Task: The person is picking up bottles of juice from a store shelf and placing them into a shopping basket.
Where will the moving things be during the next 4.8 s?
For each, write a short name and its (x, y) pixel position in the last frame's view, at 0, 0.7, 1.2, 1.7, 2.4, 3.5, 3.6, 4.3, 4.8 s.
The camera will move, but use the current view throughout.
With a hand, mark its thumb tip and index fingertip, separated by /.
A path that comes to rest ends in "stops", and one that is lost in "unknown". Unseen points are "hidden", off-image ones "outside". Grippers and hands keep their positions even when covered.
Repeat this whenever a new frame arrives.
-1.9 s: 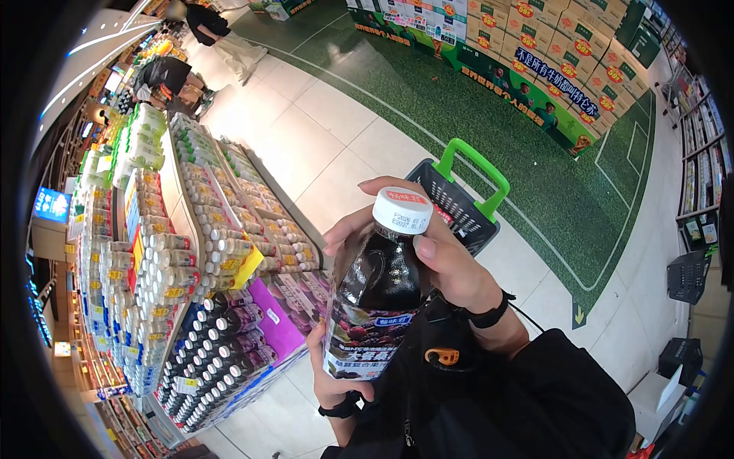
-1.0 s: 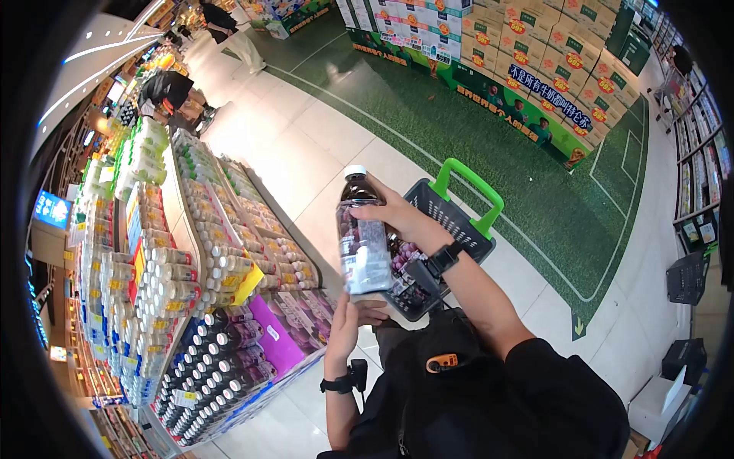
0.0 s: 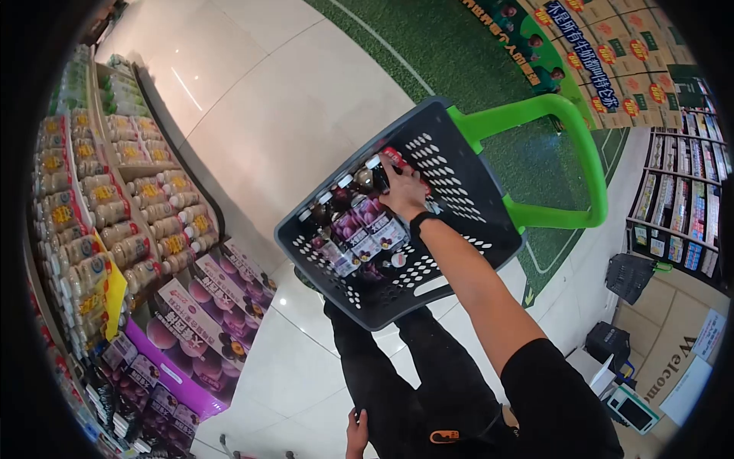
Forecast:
prune juice bottle with purple label: (137, 393) (137, 393) (137, 393) (137, 393) (135, 391) outside outside hidden hidden
left hand: (363, 409)/(356, 406) (333, 440)/(333, 428) outside outside (125, 429)/(110, 426) unknown
right hand: (386, 197)/(386, 154) (396, 264)/(401, 231) (462, 283)/(458, 248) (401, 454)/(399, 380) outside/(381, 430) unknown

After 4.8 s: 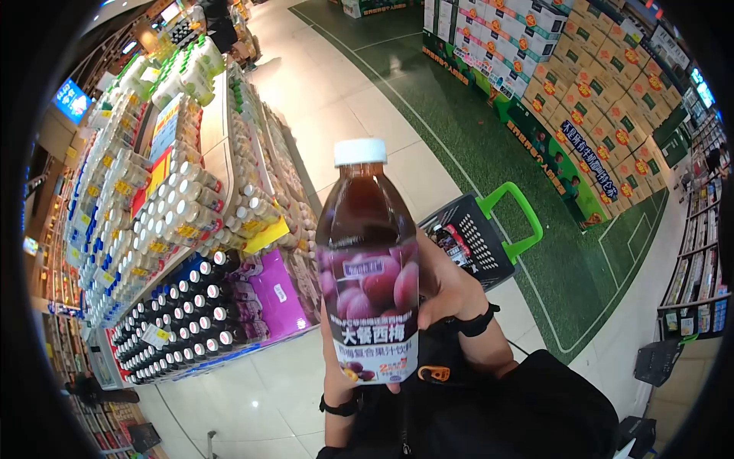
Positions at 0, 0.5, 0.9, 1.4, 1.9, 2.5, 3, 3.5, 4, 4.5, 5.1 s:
prune juice bottle with purple label: (368, 270) (426, 268) (469, 266) (465, 271) (489, 298) (485, 269) (454, 284) (456, 297) (446, 299) (454, 298) (454, 293)
left hand: (391, 351)/(333, 285) (366, 317)/(397, 288) (413, 338)/(426, 295) (382, 320)/(418, 299) (420, 340)/(385, 296) (462, 347)/(404, 311) (415, 355)/(390, 299) (414, 376)/(390, 325) (408, 393)/(382, 349) (412, 391)/(386, 350) (416, 388)/(390, 351)
right hand: (419, 324)/(377, 213) (510, 289)/(410, 184) (510, 303)/(459, 186) (525, 313)/(475, 182) (544, 328)/(485, 232) (541, 269)/(471, 187) (509, 315)/(501, 212) (557, 289)/(458, 198) (530, 332)/(450, 217) (533, 334)/(458, 217) (517, 332)/(459, 216)

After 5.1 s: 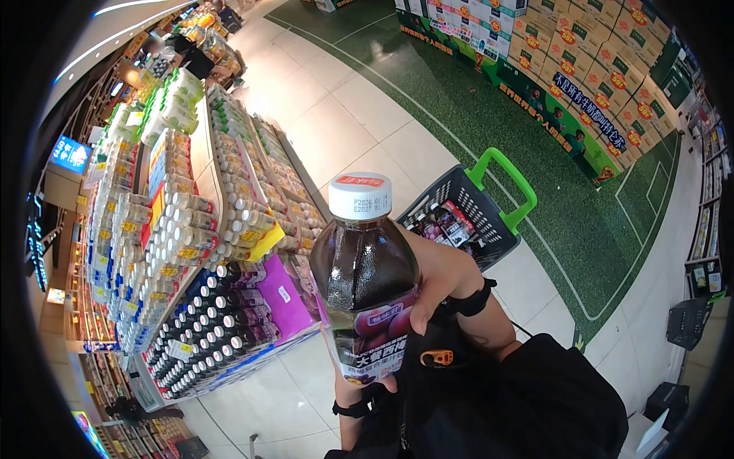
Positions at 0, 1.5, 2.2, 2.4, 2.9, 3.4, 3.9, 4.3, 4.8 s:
prune juice bottle with purple label: (366, 290) (434, 235) (466, 241) (461, 216) stops
left hand: (380, 382)/(357, 344) (365, 313)/(365, 305) (388, 318)/(390, 321) (378, 302)/(379, 302) (398, 335)/(399, 335) (397, 307)/(397, 307) (350, 357)/(352, 358) (310, 390)/(312, 389) (246, 370)/(242, 369)
right hand: (418, 339)/(339, 212) (439, 247)/(433, 207) (458, 242)/(459, 218) (452, 217)/(455, 193) (451, 217)/(455, 194) (458, 225)/(454, 211) (480, 246)/(477, 241) (466, 322)/(467, 318) (427, 304)/(430, 297)

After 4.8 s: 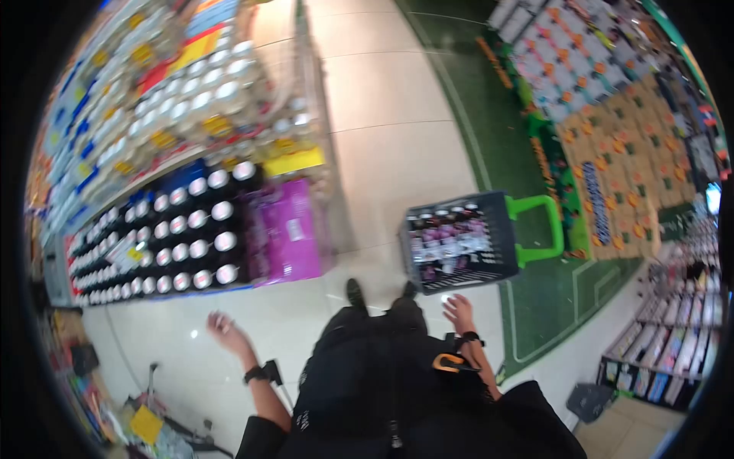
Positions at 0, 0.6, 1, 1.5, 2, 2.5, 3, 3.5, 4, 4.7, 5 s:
prune juice bottle with purple label: (251, 181) (251, 181) (253, 178) (260, 183) (294, 214) (397, 304) (378, 307) (369, 248) (385, 296) (380, 292) (377, 274)
left hand: (223, 314)/(214, 311) (237, 272)/(213, 268) (256, 189)/(240, 182) (269, 181)/(253, 164) (311, 216)/(299, 202) (433, 325)/(428, 301) (359, 326)/(361, 265) (378, 369)/(328, 274) (349, 360)/(324, 308) (331, 333)/(361, 292) (332, 372)/(350, 298)
right hand: (455, 298)/(455, 292) (457, 293)/(455, 291) (485, 284)/(482, 280) (494, 316)/(489, 314) (483, 285)/(489, 278) (417, 344)/(422, 277) (397, 352)/(408, 261) (424, 288)/(414, 183) (443, 395)/(425, 228) (451, 397)/(445, 223) (446, 376)/(449, 206)

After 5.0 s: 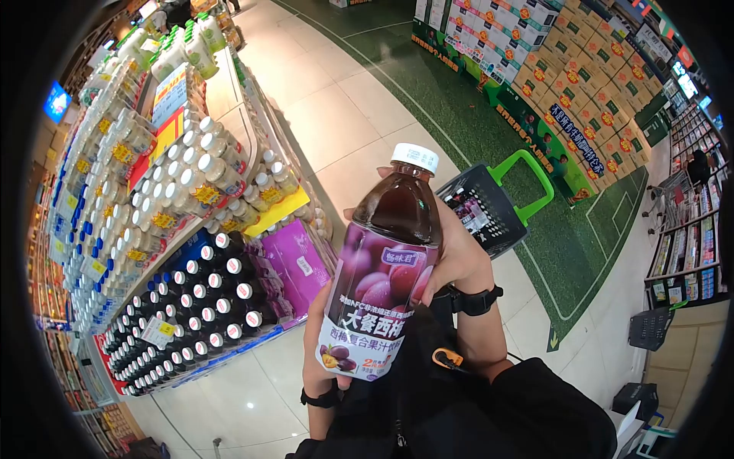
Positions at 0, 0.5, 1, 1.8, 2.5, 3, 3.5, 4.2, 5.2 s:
prune juice bottle with purple label: (378, 270) (384, 278) (376, 297) (356, 308) (345, 284) (350, 291) (367, 276) (379, 285) (390, 288)
left hand: (338, 339)/(347, 284) (363, 373)/(340, 292) (349, 333)/(344, 293) (326, 314)/(335, 286) (308, 331)/(312, 260) (301, 373)/(310, 286) (334, 385)/(320, 282) (342, 381)/(338, 297) (346, 320)/(355, 296)
right hand: (426, 305)/(385, 174) (424, 320)/(379, 185) (416, 333)/(359, 211) (406, 335)/(352, 212) (368, 260)/(354, 213) (372, 278)/(357, 211) (389, 266)/(379, 191) (396, 280)/(380, 198) (463, 309)/(388, 196)

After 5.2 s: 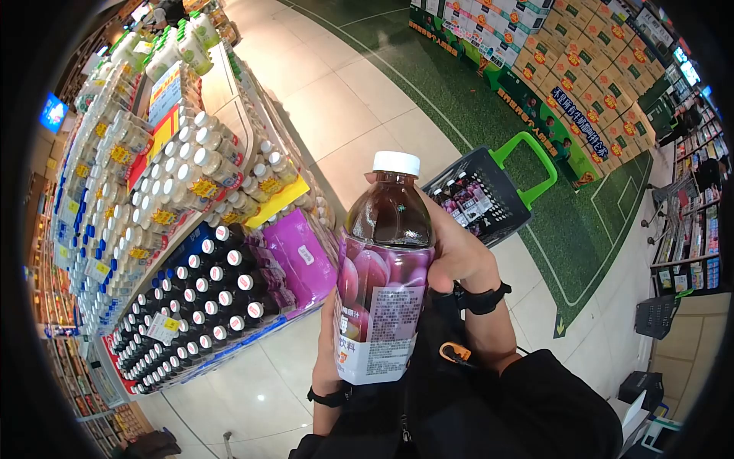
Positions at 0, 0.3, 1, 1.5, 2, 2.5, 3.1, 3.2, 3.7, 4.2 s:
prune juice bottle with purple label: (383, 273) (383, 276) (379, 270) (420, 243) (486, 192) (522, 176) (530, 168) (532, 167) (560, 159) (564, 159)
left hand: (342, 308)/(352, 283) (342, 318)/(338, 293) (341, 310)/(345, 291) (378, 284)/(381, 270) (440, 232)/(437, 229) (484, 205)/(479, 208) (491, 190)/(493, 198) (493, 187)/(496, 196) (565, 198)/(539, 177) (573, 209)/(542, 171)
right hand: (453, 294)/(376, 178) (419, 316)/(379, 179) (425, 310)/(370, 174) (490, 261)/(404, 141) (568, 184)/(472, 100) (583, 173)/(508, 96) (586, 172)/(525, 93) (585, 174)/(528, 93) (591, 178)/(539, 99) (596, 173)/(544, 105)

